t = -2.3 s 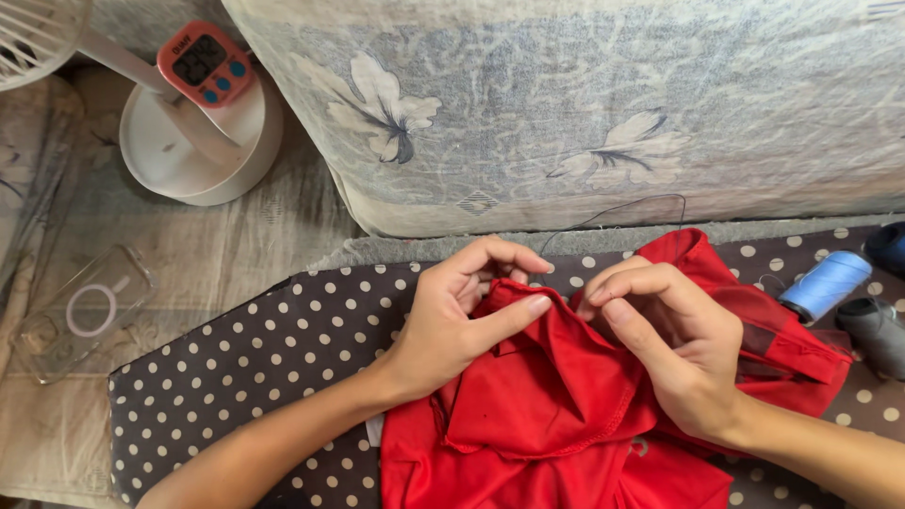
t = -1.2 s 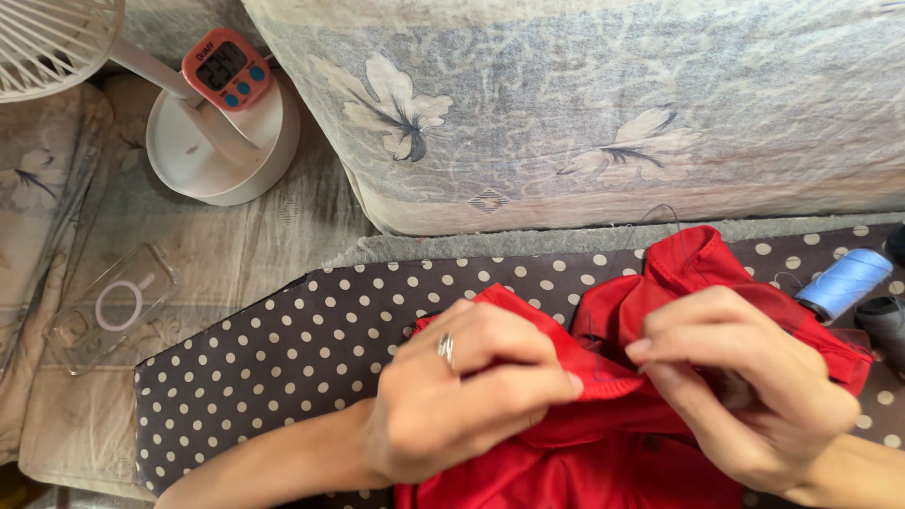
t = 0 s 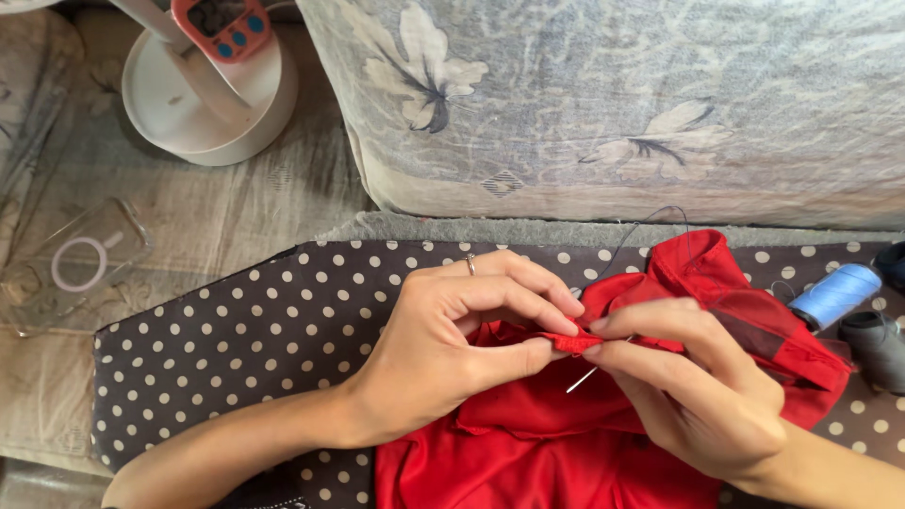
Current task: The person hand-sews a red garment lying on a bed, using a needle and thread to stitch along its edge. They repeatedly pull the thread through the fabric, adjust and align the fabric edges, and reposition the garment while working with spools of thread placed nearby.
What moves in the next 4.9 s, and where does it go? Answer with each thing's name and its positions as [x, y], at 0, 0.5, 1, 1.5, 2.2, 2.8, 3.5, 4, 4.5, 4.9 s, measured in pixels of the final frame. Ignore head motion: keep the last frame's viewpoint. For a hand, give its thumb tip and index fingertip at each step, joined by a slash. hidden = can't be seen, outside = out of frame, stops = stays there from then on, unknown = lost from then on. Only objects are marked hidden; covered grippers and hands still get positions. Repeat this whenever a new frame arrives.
red garment: [587, 400] [590, 403] [587, 402] [594, 396] [612, 383] [602, 373] [602, 372] [603, 371] [594, 401] [597, 402]
sewing needle with dark thread: [583, 379] [585, 383] [613, 381] [620, 322] [613, 386] [600, 413] [599, 406] [598, 406] [595, 358] [596, 355]
left hand: [550, 350]/[567, 331] [547, 364]/[549, 352] [542, 349]/[559, 296] [555, 336]/[560, 315] [562, 429]/[552, 430] [556, 447]/[551, 426] [534, 467]/[523, 456] [535, 461]/[524, 451] [568, 362]/[569, 278] [568, 363]/[565, 279]
right hand: [595, 352]/[599, 341] [612, 352]/[610, 346] [634, 343]/[635, 340] [643, 332]/[629, 324] [642, 380]/[640, 354] [636, 402]/[631, 375] [646, 397]/[634, 375] [653, 404]/[635, 377] [639, 364]/[611, 362] [636, 365]/[609, 364]

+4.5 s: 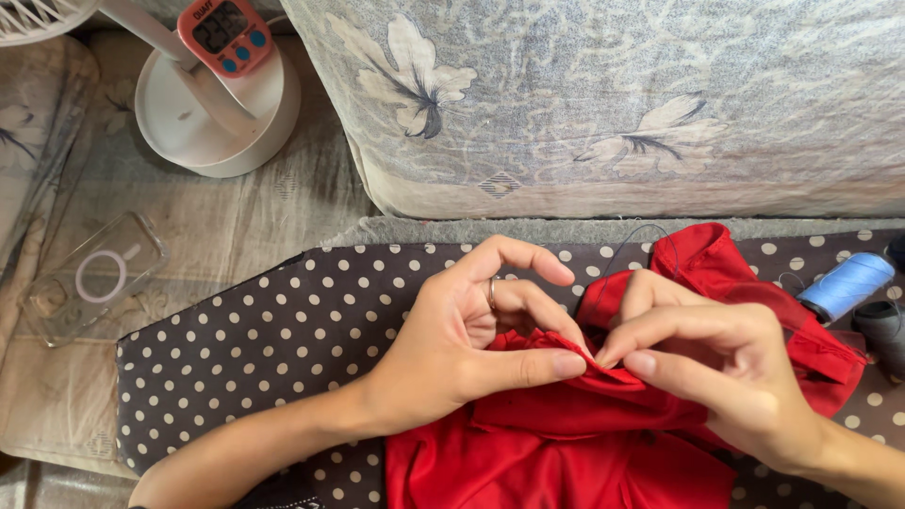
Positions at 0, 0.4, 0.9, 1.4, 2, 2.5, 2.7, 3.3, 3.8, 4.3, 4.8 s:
red garment: [594, 403] [597, 404] [592, 410] [599, 396] [590, 408] [602, 401] [608, 401] [626, 395] [609, 400] [597, 395] [588, 400]
sewing needle with dark thread: [595, 359] [596, 356] [602, 369] [595, 328] [646, 273] [699, 217] [724, 190] hidden hidden [661, 462] [634, 437]
left hand: [565, 365]/[565, 280] [566, 366]/[562, 281] [573, 375]/[546, 307] [558, 332]/[560, 268] [579, 352]/[569, 313] [546, 317]/[533, 273] [564, 348]/[558, 302] [557, 334]/[553, 293] [571, 353]/[568, 320] [544, 323]/[572, 319] [575, 362]/[578, 324]
right hand: [640, 364]/[611, 363] [637, 365]/[610, 364] [620, 386]/[618, 379] [623, 335]/[608, 329] [598, 350]/[601, 348] [769, 256]/[754, 252] [774, 210]/[767, 193] [790, 265]/[767, 228] [638, 341]/[637, 318] [641, 475]/[654, 465] [609, 377]/[622, 344]

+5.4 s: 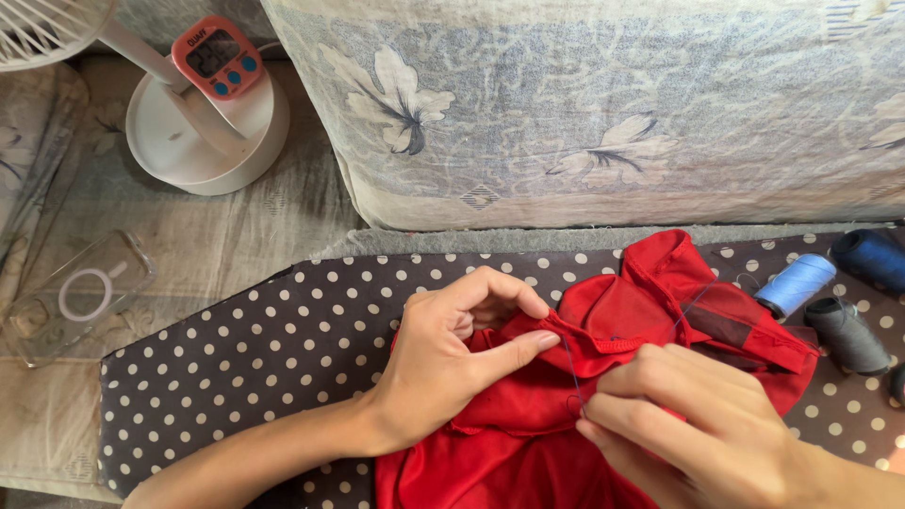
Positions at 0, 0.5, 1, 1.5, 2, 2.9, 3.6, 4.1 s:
red garment: [559, 389] [566, 395] [569, 398] [569, 401] [575, 398] [589, 398] stops
left hand: [543, 341]/[538, 312] [547, 356]/[544, 321] [547, 348]/[555, 321] [538, 356]/[559, 350] [541, 356]/[556, 330] [541, 426]/[542, 412] [534, 360]/[511, 331] [527, 352]/[547, 347]
right hand: [580, 419]/[594, 408] [591, 402]/[604, 385] [600, 354]/[606, 337] [590, 365]/[597, 349] [612, 353]/[602, 317] [622, 395]/[630, 380] [685, 287]/[679, 255] [767, 246]/[746, 215]

